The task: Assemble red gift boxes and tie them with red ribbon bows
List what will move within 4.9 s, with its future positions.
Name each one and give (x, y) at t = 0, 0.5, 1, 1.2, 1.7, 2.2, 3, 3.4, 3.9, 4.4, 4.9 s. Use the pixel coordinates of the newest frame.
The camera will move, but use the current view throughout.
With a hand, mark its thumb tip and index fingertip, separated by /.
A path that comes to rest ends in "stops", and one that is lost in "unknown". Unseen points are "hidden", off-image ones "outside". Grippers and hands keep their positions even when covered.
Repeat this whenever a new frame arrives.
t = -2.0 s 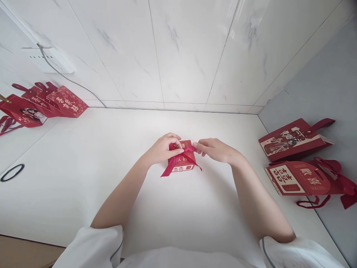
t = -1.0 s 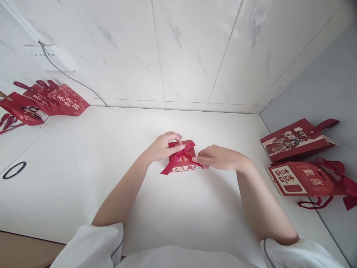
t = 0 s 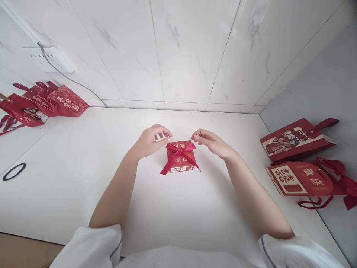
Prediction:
left hand: (172, 138)/(171, 139) (185, 152)/(183, 152) (182, 151)/(181, 152) (181, 152)/(181, 152) (179, 154)/(181, 154) (176, 143)/(177, 140) (171, 147)/(167, 152) (171, 147)/(169, 152) (173, 150)/(166, 154) (175, 149)/(168, 154) (177, 154)/(168, 159)
right hand: (195, 137)/(192, 140) (190, 148)/(191, 150) (188, 146)/(192, 150) (188, 146)/(188, 151) (190, 145)/(192, 150) (195, 136)/(191, 135) (174, 159)/(171, 162) (186, 155)/(185, 159) (184, 155)/(183, 154) stops

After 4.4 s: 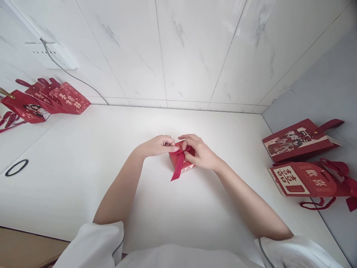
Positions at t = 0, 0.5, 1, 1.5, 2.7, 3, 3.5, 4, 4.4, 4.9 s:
small red gift box with ribbon bow: (182, 157) (182, 158) (183, 159) (184, 156) (184, 152) (184, 151) (184, 146) (182, 145) (183, 146) (186, 149)
left hand: (178, 148)/(170, 152) (180, 153)/(171, 157) (180, 151)/(171, 154) (177, 146)/(172, 147) (175, 141)/(174, 141) (167, 157)/(168, 140) (177, 162)/(178, 149) (176, 156)/(173, 143) (175, 153)/(170, 153) (176, 154)/(175, 155)
right hand: (188, 153)/(185, 153) (190, 154)/(186, 154) (188, 153)/(186, 154) (197, 142)/(195, 142) (193, 140)/(201, 148) (207, 160)/(197, 134) (194, 155)/(188, 138) (194, 153)/(188, 142) (194, 153)/(190, 142) (198, 154)/(193, 143)

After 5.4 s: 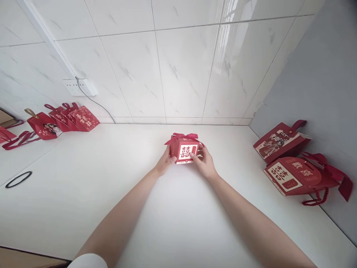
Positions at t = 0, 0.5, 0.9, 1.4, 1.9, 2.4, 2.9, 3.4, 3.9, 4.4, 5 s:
left hand: (178, 156)/(178, 142) (174, 154)/(179, 149) (172, 152)/(178, 146) stops

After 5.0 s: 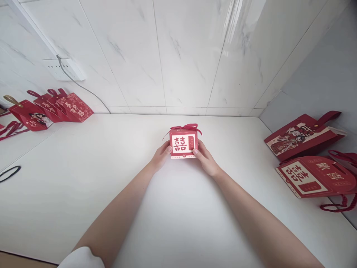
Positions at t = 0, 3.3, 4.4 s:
right hand: (194, 149)/(192, 136) outside (201, 169)/(200, 161)

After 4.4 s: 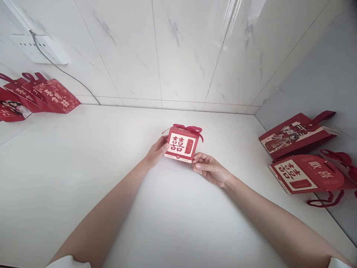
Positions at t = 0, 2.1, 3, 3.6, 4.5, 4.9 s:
small red gift box with ribbon bow: (182, 144) (184, 146) (173, 138) (184, 134) (182, 136) (183, 138)
left hand: (169, 143)/(173, 137) (179, 162)/(175, 138) (159, 135)/(164, 133) (173, 150)/(172, 130) (175, 150)/(178, 137) (173, 145)/(173, 130)
right hand: (197, 167)/(196, 159) (205, 161)/(196, 159) (202, 123)/(199, 120) (194, 141)/(192, 130) (197, 144)/(199, 129) (201, 141)/(200, 135)

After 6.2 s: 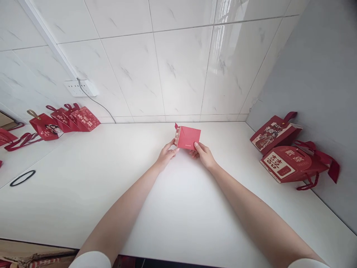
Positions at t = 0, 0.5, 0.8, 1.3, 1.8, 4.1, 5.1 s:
small red gift box with ribbon bow: (187, 138) (186, 139) (186, 138) (185, 136) (178, 139) (180, 146) (177, 154)
left hand: (178, 149)/(175, 138) (178, 148)/(177, 138) (178, 149)/(175, 137) (172, 142)/(179, 138) (166, 138)/(178, 138) (169, 159)/(173, 139) (165, 136)/(166, 133)
right hand: (196, 143)/(190, 146) (195, 144)/(190, 142) (194, 144)/(190, 143) (194, 144)/(196, 135) (189, 152)/(186, 141) (184, 165)/(187, 139) (197, 130)/(195, 138)

